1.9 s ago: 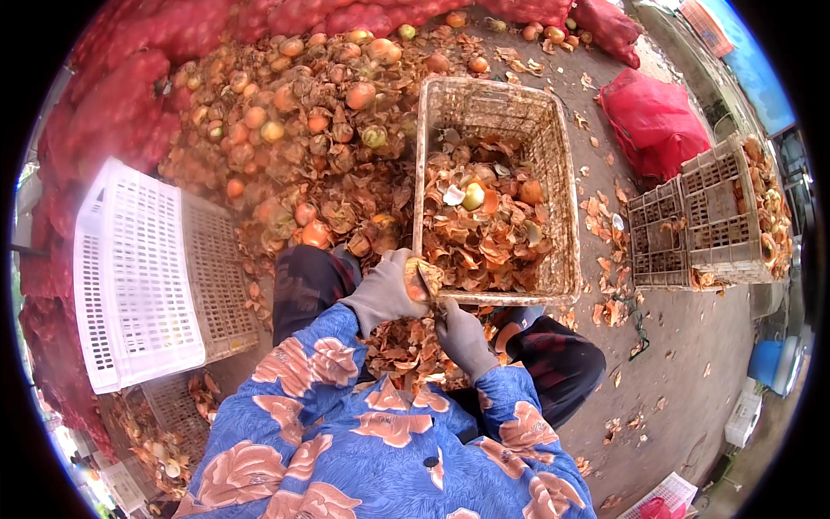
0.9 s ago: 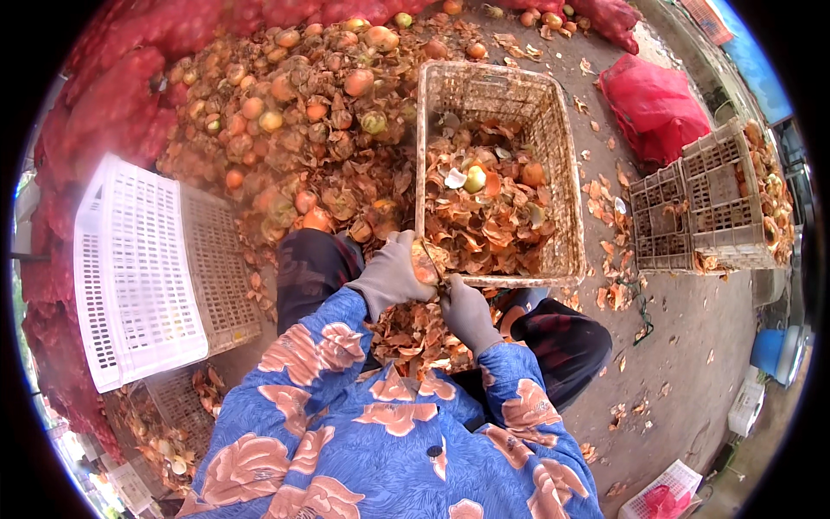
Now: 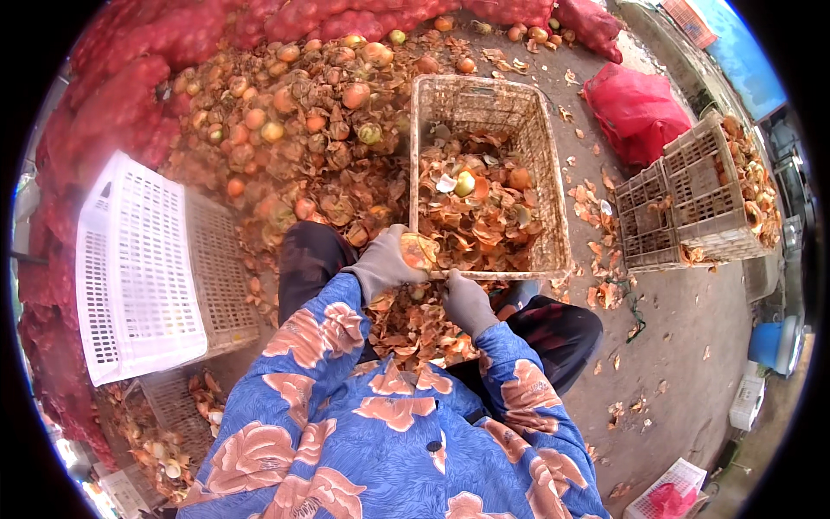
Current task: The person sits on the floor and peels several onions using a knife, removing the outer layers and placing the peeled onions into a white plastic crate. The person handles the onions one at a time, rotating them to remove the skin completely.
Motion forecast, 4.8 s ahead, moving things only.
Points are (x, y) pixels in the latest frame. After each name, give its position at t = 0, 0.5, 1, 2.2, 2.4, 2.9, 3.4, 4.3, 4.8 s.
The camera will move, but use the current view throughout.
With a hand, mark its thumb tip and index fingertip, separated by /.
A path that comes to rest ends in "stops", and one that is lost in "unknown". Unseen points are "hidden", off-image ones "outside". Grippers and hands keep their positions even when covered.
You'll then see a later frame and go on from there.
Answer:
curved knife: (442, 274) (496, 259) (467, 244) (442, 291) (443, 291) (444, 292) (444, 287) (443, 276) (443, 276)
left hand: (425, 275)/(410, 237) (410, 255)/(406, 216) (425, 278)/(416, 224) (423, 288)/(406, 242) (424, 286)/(406, 243) (425, 287)/(407, 245) (420, 281)/(405, 242) (420, 267)/(407, 232) (420, 269)/(406, 235)
right hand: (445, 288)/(451, 282) (485, 269)/(493, 264) (449, 259)/(448, 246) (440, 310)/(446, 305) (440, 311)/(447, 306) (446, 314)/(453, 308) (443, 304)/(452, 297) (449, 294)/(456, 282) (451, 290)/(457, 280)

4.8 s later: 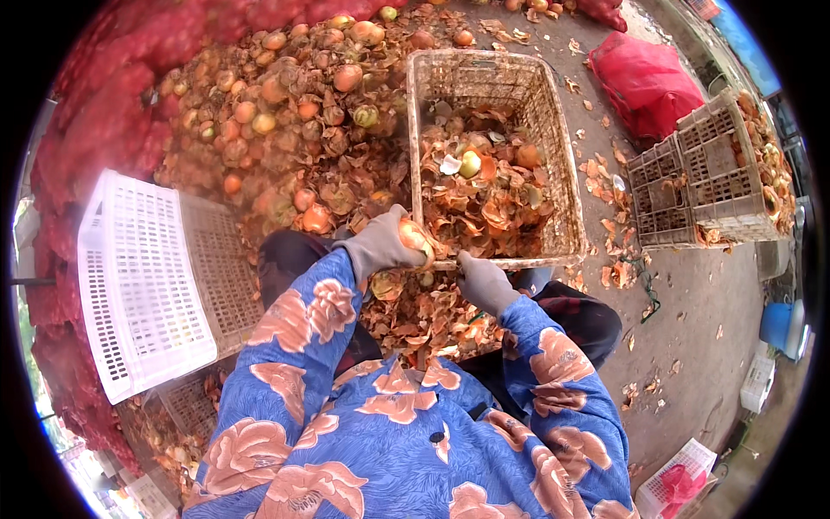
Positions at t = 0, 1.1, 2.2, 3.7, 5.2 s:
large onion: (414, 239) (415, 251) (445, 232) (466, 179) (432, 137)
curved knife: (450, 265) (453, 263) (532, 182) (519, 159) (470, 177)
left hand: (424, 261)/(408, 224) (413, 278)/(410, 227) (444, 252)/(442, 199) (459, 192)/(456, 159) (410, 125)/(439, 121)
right hand: (459, 278)/(465, 267) (455, 292)/(458, 293) (506, 200)/(492, 196) (488, 199)/(504, 171) (476, 208)/(484, 196)

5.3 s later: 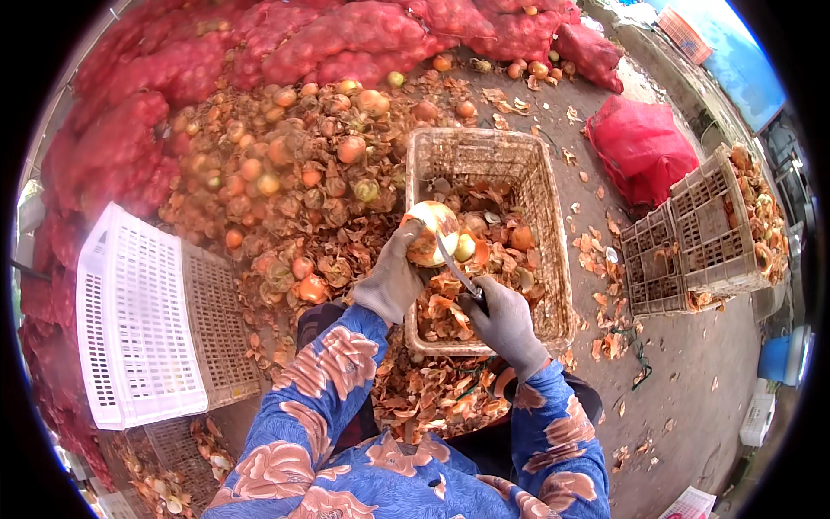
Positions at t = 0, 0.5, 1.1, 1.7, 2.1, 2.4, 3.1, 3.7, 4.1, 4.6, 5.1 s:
large onion: (429, 234) (430, 235) (432, 237) (433, 244) (445, 258) (450, 270) (452, 278) (446, 270) (440, 266) (434, 263) (434, 257)
curved knife: (460, 274) (463, 271) (474, 278) (480, 282) (478, 265) (508, 231) (490, 247) (498, 266) (464, 266) (532, 244) (454, 267)
left hand: (413, 222)/(440, 215) (410, 228)/(431, 222) (421, 235)/(433, 225) (427, 244)/(433, 229) (438, 272)/(444, 243) (448, 284)/(448, 244) (445, 306)/(448, 241) (441, 287)/(439, 239) (446, 280)/(435, 237) (425, 272)/(425, 236) (432, 261)/(425, 231)
right hand: (465, 302)/(474, 290) (473, 293)/(486, 288) (467, 294)/(476, 288) (471, 300)/(482, 284) (473, 282)/(482, 242) (506, 265)/(510, 238) (493, 267)/(474, 265) (482, 279)/(495, 253) (469, 290)/(476, 254) (528, 256)/(533, 234) (462, 295)/(477, 247)

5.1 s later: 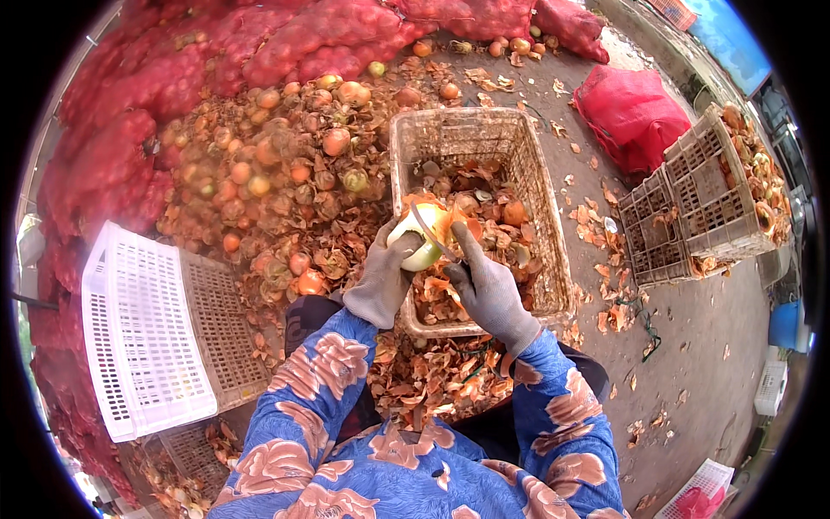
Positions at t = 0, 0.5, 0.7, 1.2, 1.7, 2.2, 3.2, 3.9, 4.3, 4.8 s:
large onion: (420, 237) (425, 241) (428, 245) (407, 247) (431, 266) (409, 261) (407, 262) (426, 280) (444, 260) (426, 270)
curved knife: (440, 245) (464, 231) (486, 222) (493, 216) (513, 216) (481, 269) (476, 264) (483, 234) (514, 228) (559, 214)
left hand: (418, 242)/(410, 213) (416, 244)/(417, 220) (418, 251)/(417, 221) (391, 251)/(408, 221) (401, 277)/(425, 240) (396, 278)/(406, 231) (391, 278)/(404, 231) (404, 298)/(430, 247) (420, 256)/(416, 239) (404, 264)/(433, 249)
right hand: (451, 273)/(461, 223) (462, 254)/(465, 219) (483, 243)/(487, 216) (481, 245)/(487, 220) (495, 234)/(494, 230) (471, 286)/(480, 266) (470, 289)/(475, 288) (473, 256)/(469, 251) (490, 245)/(485, 247) (527, 235)/(518, 229)

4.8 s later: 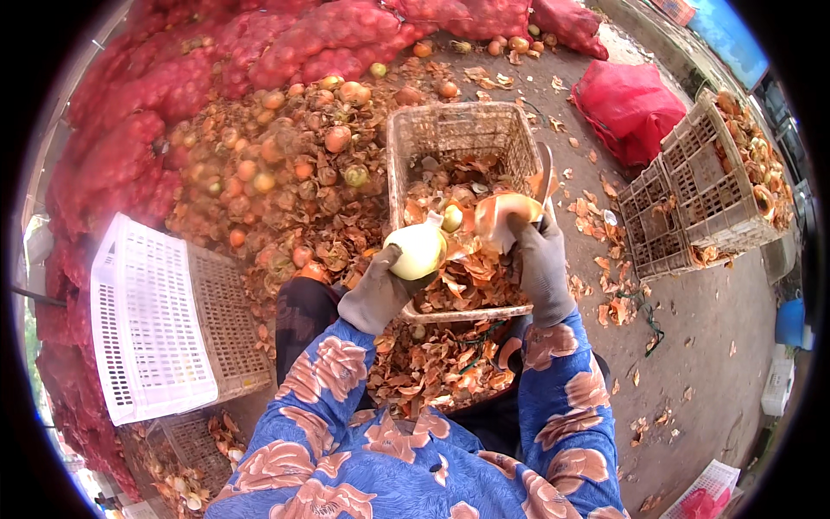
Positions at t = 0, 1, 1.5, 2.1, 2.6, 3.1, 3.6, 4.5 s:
large onion: (415, 252) (405, 249) (397, 230) (397, 226) (401, 225) (402, 228) (409, 240) (423, 259)
curved knife: (543, 195) (450, 258) (453, 265) (449, 275) (445, 261) (457, 269) (460, 271) (476, 267)
left hand: (393, 245)/(422, 232) (404, 270)/(400, 219) (389, 240)/(393, 211) (377, 226)/(398, 211) (387, 227)/(402, 210) (386, 229)/(400, 210) (407, 249)/(394, 225) (397, 262)/(426, 235)
right hand: (511, 216)/(503, 210) (448, 289)/(454, 284) (447, 297)/(451, 298) (449, 297)/(456, 286) (455, 287)/(462, 272) (447, 295)/(454, 288) (455, 288)/(463, 282) (469, 291)/(468, 295)

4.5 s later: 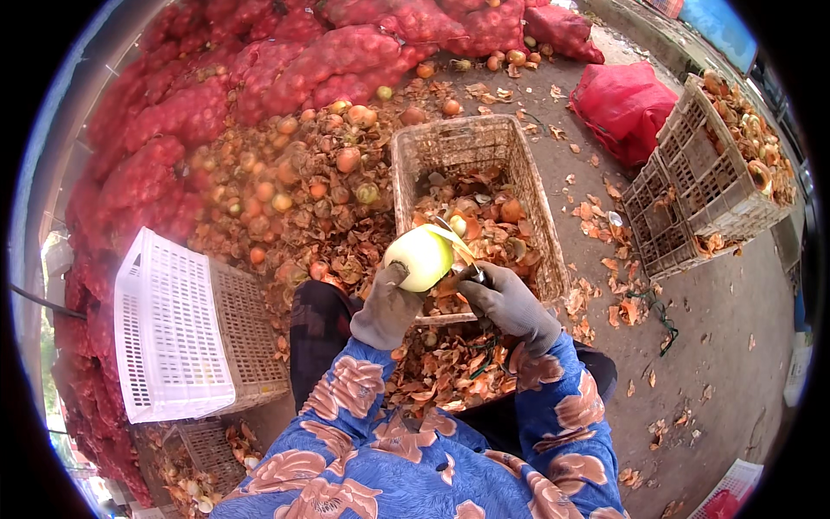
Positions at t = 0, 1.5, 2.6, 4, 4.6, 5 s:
large onion: (419, 258) (399, 264) (117, 340) hidden hidden hidden
curved knife: (468, 263) (486, 215) (458, 207) (479, 231) (471, 239) (463, 241)
yellow-brown onion: hidden hidden (387, 277) (387, 277) (386, 279) (395, 300)
left hand: (395, 261)/(421, 237) (413, 272)/(407, 239) (118, 340)/(119, 341) (386, 285)/(386, 265) (396, 306)/(386, 281) (409, 326)/(398, 293)
right hand: (461, 285)/(463, 290) (489, 244)/(493, 216) (463, 233)/(468, 209) (482, 262)/(484, 232) (471, 268)/(477, 235) (466, 271)/(471, 238)

